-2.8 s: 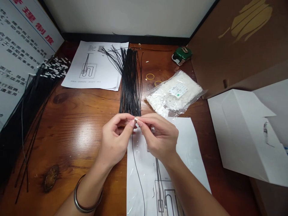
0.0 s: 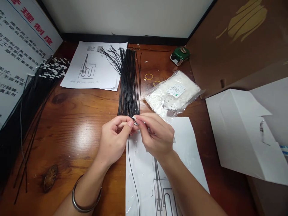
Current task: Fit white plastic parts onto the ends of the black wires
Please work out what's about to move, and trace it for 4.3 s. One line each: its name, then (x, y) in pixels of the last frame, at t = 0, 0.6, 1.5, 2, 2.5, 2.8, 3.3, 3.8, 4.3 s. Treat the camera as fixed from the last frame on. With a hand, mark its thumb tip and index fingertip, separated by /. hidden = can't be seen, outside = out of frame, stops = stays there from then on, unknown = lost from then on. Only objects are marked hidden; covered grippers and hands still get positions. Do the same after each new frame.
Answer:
black wire: (131, 168) (130, 168) (132, 161) (12, 111) hidden hidden hidden hidden hidden
small white plastic connector: (134, 118) (133, 119) (162, 103) hidden hidden hidden hidden hidden hidden
black wire: hidden hidden hidden hidden hidden hidden (135, 97) (137, 113) (138, 127)
black wire: (140, 81) (140, 81) (140, 81) (140, 81) (140, 81) (140, 81) (140, 81) (141, 89) (141, 90)
left hand: (135, 121)/(135, 125) (133, 121)/(134, 125) (142, 130)/(144, 125) (55, 86)/(51, 81) (71, 124)/(71, 121) (52, 125)/(46, 119) (117, 122)/(119, 122) (144, 132)/(142, 147) (140, 128)/(139, 141)
right hand: (141, 120)/(133, 119) (140, 120)/(132, 121) (161, 105)/(161, 101) (135, 119)/(139, 118) (141, 119)/(138, 119) (141, 118)/(140, 121) (133, 129)/(134, 134) (139, 117)/(134, 112) (140, 126)/(127, 122)

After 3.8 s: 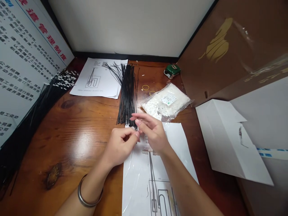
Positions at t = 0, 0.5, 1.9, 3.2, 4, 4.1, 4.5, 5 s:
black wire: (135, 117) (135, 128) (121, 155) (119, 159) (117, 162) (118, 162) (119, 161) (120, 161)
left hand: (140, 133)/(138, 146) (136, 129)/(136, 141) (127, 126)/(124, 133) (130, 124)/(131, 134) (132, 126)/(131, 137) (132, 126)/(131, 137) (132, 126)/(130, 137) (131, 125)/(133, 133)
right hand: (136, 120)/(132, 116) (136, 126)/(126, 124) (133, 131)/(131, 135) (138, 118)/(133, 121) (135, 120)/(133, 126) (135, 122)/(132, 130) (135, 123)/(133, 131) (162, 115)/(159, 108)

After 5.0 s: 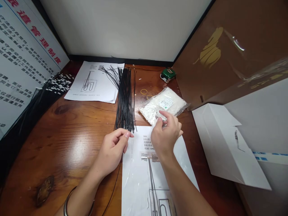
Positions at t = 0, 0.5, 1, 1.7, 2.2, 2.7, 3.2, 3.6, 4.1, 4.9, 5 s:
black wire: (118, 172) (116, 173) (116, 173) (115, 173) (115, 172) (115, 173) (107, 177) (105, 180) stops
small white plastic connector: hidden hidden hidden (156, 117) (141, 119) (131, 129) (133, 125) (132, 126) (131, 129) (131, 126) (131, 126)
left hand: (129, 132)/(132, 140) (131, 133)/(134, 136) (131, 134)/(135, 137) (131, 134)/(134, 138) (131, 137)/(133, 137) (132, 134)/(133, 141) (131, 133)/(134, 133) (131, 132)/(132, 133) (130, 132)/(130, 137) (129, 131)/(130, 132) (130, 131)/(130, 133)
right hand: (161, 120)/(158, 113) (158, 118)/(154, 115) (158, 120)/(158, 116) (158, 118)/(155, 117) (144, 123)/(141, 119) (133, 129)/(131, 127) (134, 126)/(133, 124) (133, 127)/(132, 125) (131, 130)/(130, 127) (132, 127)/(132, 123) (132, 127)/(131, 125)

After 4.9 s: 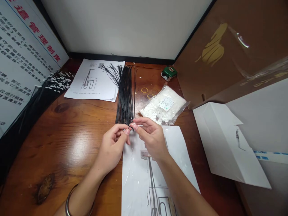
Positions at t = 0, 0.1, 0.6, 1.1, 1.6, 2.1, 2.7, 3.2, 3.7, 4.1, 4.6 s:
black wire: (104, 179) (103, 179) (108, 174) (107, 175) (114, 168) (120, 166) (114, 172) (109, 174) (111, 172) (109, 174) (109, 175)
small white plastic connector: (131, 125) (131, 125) (131, 127) (130, 127) (140, 119) (145, 119) (135, 127) (138, 125) (133, 127) (133, 132) (133, 132)
left hand: (129, 130)/(130, 131) (130, 129)/(130, 131) (129, 128)/(127, 129) (129, 128)/(129, 131) (131, 130)/(133, 133) (136, 138)/(140, 144) (136, 134)/(138, 141) (132, 132)/(133, 134) (131, 131)/(131, 136) (132, 135)/(132, 140) (133, 134)/(131, 139)
right hand: (132, 126)/(132, 121) (132, 125)/(131, 124) (130, 128)/(131, 125) (130, 129)/(131, 130) (141, 120)/(140, 121) (146, 120)/(145, 121) (136, 128)/(135, 128) (138, 126)/(138, 127) (133, 128)/(133, 129) (134, 132)/(137, 135) (135, 132)/(138, 136)

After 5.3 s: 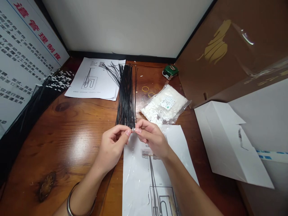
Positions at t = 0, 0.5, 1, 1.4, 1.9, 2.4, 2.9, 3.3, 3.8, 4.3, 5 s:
black wire: (112, 172) (113, 172) (112, 174) (113, 174) (112, 174) (111, 174) (111, 174) (112, 173) (113, 173) (113, 172) (106, 178)
right hand: (135, 128)/(138, 133) (136, 127)/(139, 134) (134, 131)/(137, 137) (135, 133)/(138, 139) (134, 133)/(138, 140) (133, 132)/(136, 141) (133, 130)/(135, 139) (133, 127)/(136, 138) (135, 125)/(136, 137) (135, 129)/(138, 141) (136, 133)/(141, 144)

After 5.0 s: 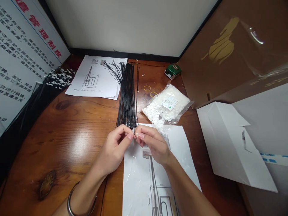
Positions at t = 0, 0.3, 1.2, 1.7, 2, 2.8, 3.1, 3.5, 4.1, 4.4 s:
black wire: (107, 178) (104, 180) (101, 183) stops
left hand: (133, 132)/(132, 141) (134, 133)/(132, 143) (135, 137)/(133, 144) stops

